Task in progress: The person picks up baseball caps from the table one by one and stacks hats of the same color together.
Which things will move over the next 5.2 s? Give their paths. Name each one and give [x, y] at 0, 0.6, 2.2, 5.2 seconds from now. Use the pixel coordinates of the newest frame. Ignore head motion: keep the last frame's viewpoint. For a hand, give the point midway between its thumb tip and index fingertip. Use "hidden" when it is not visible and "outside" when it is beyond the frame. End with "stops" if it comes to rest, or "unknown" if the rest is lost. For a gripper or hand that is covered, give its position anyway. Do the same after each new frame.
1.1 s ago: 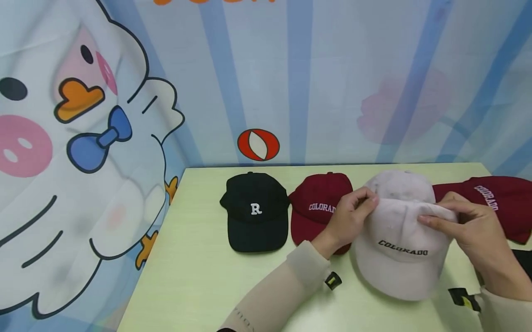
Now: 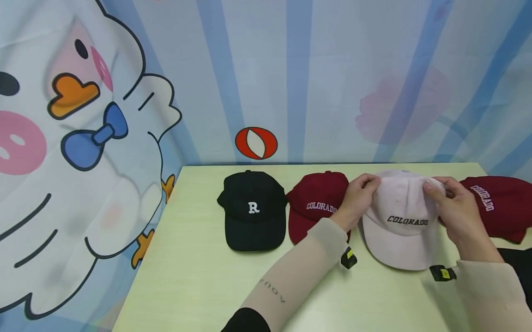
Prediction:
left hand: [372, 179] [376, 194] [378, 193] [451, 224]
right hand: [409, 180] [416, 176] [423, 188] unknown

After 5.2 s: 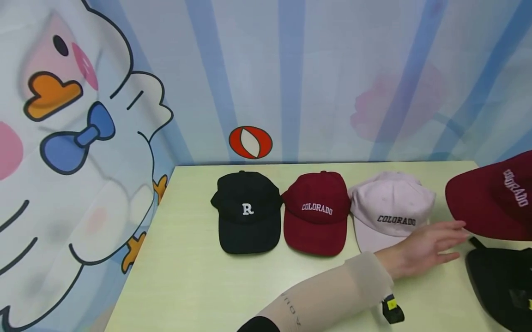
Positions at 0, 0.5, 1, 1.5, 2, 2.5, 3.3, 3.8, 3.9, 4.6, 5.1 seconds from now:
maroon Colorado cap: hidden hidden hidden [386, 199] [345, 223] [329, 226] [319, 217] stops
left hand: [447, 225] [424, 229] [379, 238] [327, 224] [309, 176] [303, 184] [296, 173] [295, 175] [297, 179] [300, 188] [300, 187]

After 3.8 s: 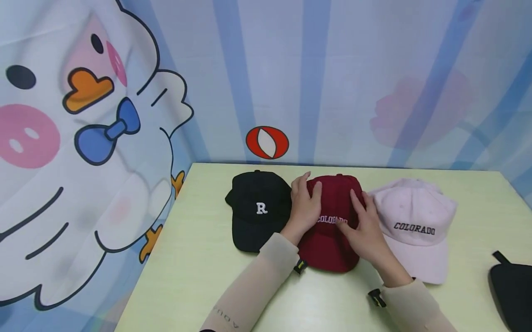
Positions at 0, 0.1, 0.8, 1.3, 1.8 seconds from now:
left hand: [310, 177] [312, 181] [315, 190] stops

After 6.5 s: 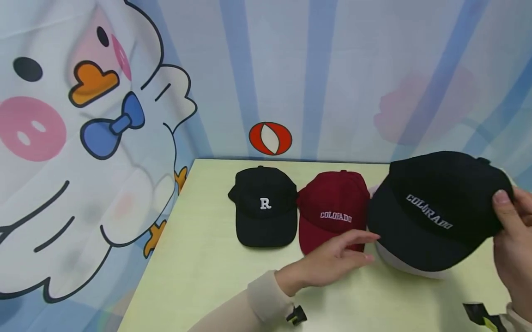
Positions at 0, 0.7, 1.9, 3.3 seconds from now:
black Colorado cap: hidden [322, 219] [265, 225] [261, 215]
left hand: [366, 240] [279, 182] [244, 187] [245, 185]

